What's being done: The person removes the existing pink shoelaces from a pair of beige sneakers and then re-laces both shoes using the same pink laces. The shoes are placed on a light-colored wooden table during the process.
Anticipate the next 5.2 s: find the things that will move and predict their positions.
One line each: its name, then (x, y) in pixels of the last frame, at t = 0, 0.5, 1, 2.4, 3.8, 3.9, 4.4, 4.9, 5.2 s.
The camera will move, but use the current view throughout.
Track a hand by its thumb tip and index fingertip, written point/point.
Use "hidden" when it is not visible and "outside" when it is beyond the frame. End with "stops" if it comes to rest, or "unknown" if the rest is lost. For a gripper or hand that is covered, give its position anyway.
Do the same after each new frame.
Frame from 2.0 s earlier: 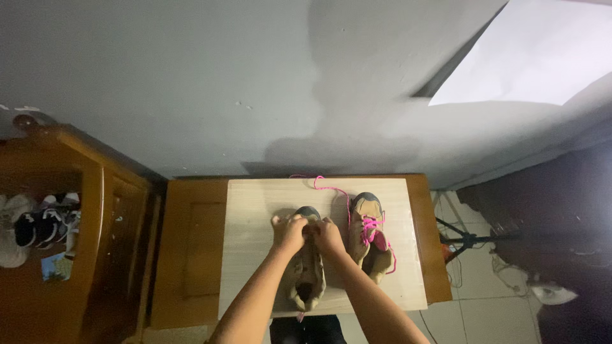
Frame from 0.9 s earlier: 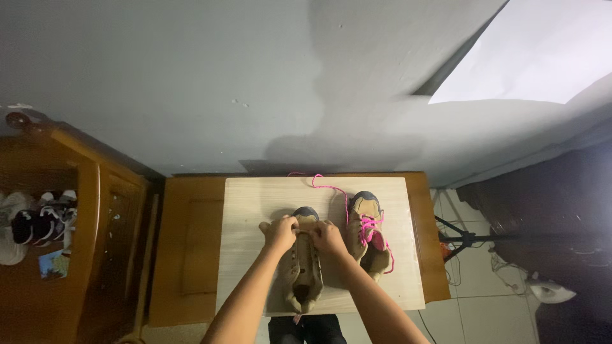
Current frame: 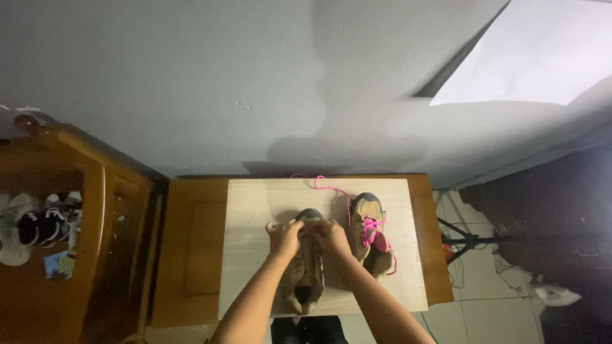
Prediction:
left hand: (293, 233)/(302, 226) (296, 234)/(303, 228) (302, 230)/(308, 228) (302, 226)/(299, 229) (297, 235)/(304, 229) (298, 233)/(305, 230) (304, 238)/(309, 230) (307, 234)/(308, 232) (302, 242)/(293, 231)
right hand: (314, 235)/(313, 227) (313, 236)/(310, 230) (316, 233)/(314, 229) (311, 235)/(313, 228) (314, 233)/(317, 230) (312, 233)/(311, 229) (317, 234)/(321, 233) (321, 235)/(323, 233) (325, 231)/(324, 227)

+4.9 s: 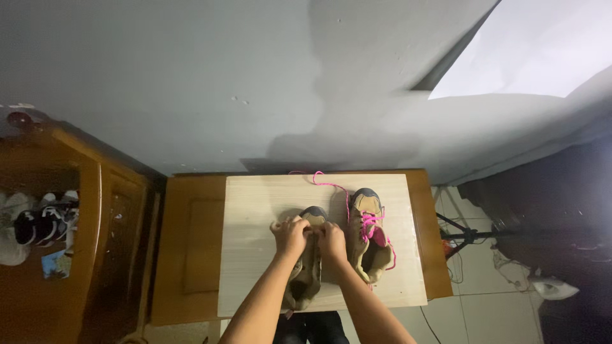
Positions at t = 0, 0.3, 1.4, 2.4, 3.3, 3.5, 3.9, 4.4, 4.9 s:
pink shoelace: (328, 184) (326, 184) (327, 183) (327, 183) (249, 211) (239, 222) (260, 233) (238, 208) (229, 211)
left hand: (305, 230)/(306, 228) (300, 238)/(291, 227) (298, 229)/(302, 225) (302, 231)/(306, 227) (174, 187)/(174, 182) (152, 189)/(148, 180) (298, 230)/(303, 230) (166, 195)/(169, 196) (181, 197)/(175, 201)
right hand: (319, 231)/(321, 229) (323, 226)/(322, 223) (311, 234)/(306, 226) (324, 233)/(317, 224) (314, 235)/(317, 229) (313, 235)/(315, 232) (311, 234)/(314, 232) (314, 233)/(317, 229) (313, 232)/(317, 227)

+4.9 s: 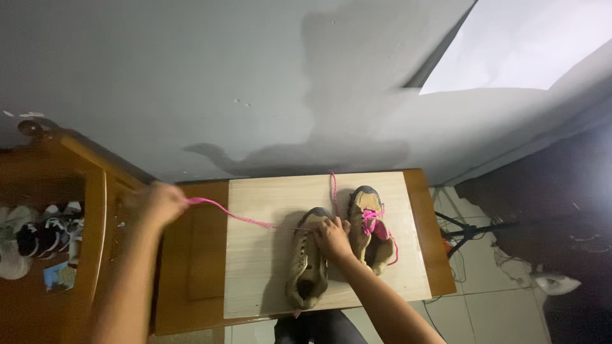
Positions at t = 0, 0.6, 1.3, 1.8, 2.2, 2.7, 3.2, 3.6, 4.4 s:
pink shoelace: (232, 215) (243, 219) (239, 209) (243, 217) (237, 221) (228, 233) stops
left hand: (185, 202)/(180, 207) (301, 227)/(307, 226) (290, 221)/(289, 212) (308, 235)/(309, 228) (288, 221)/(288, 227) (263, 231)/(264, 231) (289, 235)/(292, 229) (288, 231)/(285, 232) (294, 229)/(294, 231)
right hand: (316, 232)/(319, 227) (315, 234)/(315, 230) (316, 234)/(319, 230) (319, 235)/(319, 226) (311, 232)/(312, 229) (306, 236)/(307, 232) (319, 227)/(320, 225) (315, 230)/(319, 229) (333, 234)/(333, 234)

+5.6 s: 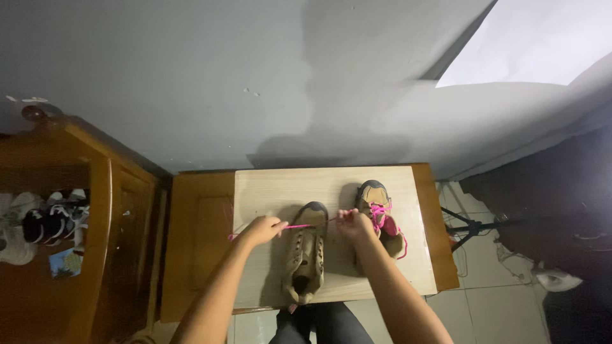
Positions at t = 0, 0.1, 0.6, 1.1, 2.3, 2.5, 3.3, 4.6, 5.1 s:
unlaced beige sneaker: (306, 253) (306, 253) (306, 253) (306, 253) (306, 253) (306, 253) (300, 242) stops
pink shoelace: (292, 226) (284, 229) (261, 239) (257, 241) (248, 253) (242, 259) (236, 248) (229, 227) (231, 226)
left hand: (287, 223)/(278, 234) (277, 228)/(265, 239) (234, 246)/(231, 256) (224, 254)/(218, 265) (212, 275)/(208, 283) (212, 276)/(208, 294) (287, 214)/(291, 213) (282, 214)/(289, 205) (285, 215)/(288, 208)
right hand: (352, 208)/(349, 209) (351, 208)/(354, 209) (350, 197)/(346, 205) (351, 192)/(348, 197) (340, 178)/(335, 180) (348, 181)/(344, 183) (303, 217)/(302, 210) stops

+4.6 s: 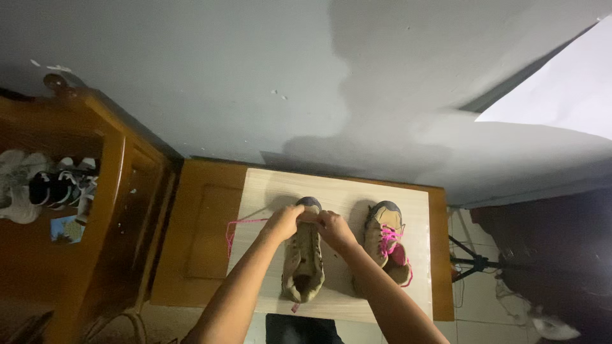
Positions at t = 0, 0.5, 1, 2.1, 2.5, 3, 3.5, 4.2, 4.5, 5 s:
pink shoelace: (237, 222) (239, 221) (239, 220) (238, 223) (236, 223) (238, 222) (238, 222) (237, 224) (240, 223) (238, 238)
left hand: (292, 218)/(301, 209) (295, 219)/(299, 213) (297, 219)/(297, 215) (298, 219)/(295, 216) (305, 224)/(305, 218) (311, 224)/(307, 221) (311, 221)/(308, 221) (309, 223)/(308, 221) (312, 222)/(311, 221) (297, 225)/(291, 223)
right hand: (317, 223)/(320, 220) (315, 222)/(316, 218) (315, 220)/(316, 216) (310, 219)/(311, 217) (314, 221)/(319, 219) (319, 217)/(319, 224) (326, 216)/(322, 215) (327, 214)/(323, 216) (330, 215)/(327, 215) (333, 220)/(327, 220)

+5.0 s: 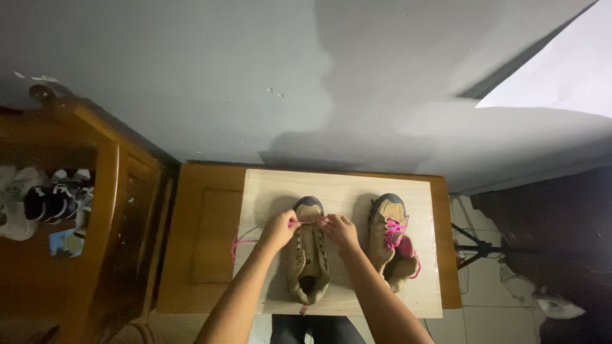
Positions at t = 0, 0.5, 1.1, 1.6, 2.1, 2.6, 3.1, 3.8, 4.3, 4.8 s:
unlaced beige sneaker: (308, 250) (309, 248) (307, 248) (306, 248) (307, 246) (306, 248) (320, 253) stops
pink shoelace: (241, 241) (242, 240) (237, 232) (239, 235) (237, 236) (235, 238) (321, 197) (297, 241) (357, 134) (311, 104)
left hand: (300, 223)/(294, 222) (278, 217)/(279, 222) (297, 221)/(295, 219) (293, 220)/(292, 218) (292, 218)/(290, 217) (278, 216)/(280, 218) (291, 211)/(290, 215) (392, 178)/(375, 175) outside unknown
right hand: (335, 216)/(330, 216) (318, 219)/(320, 217) (313, 223)/(316, 219) (312, 223)/(313, 220) (305, 221)/(307, 212) (310, 216)/(312, 209) (387, 181)/(377, 181) (329, 204)/(331, 165) (367, 185)/(341, 192) (343, 243)/(335, 249)

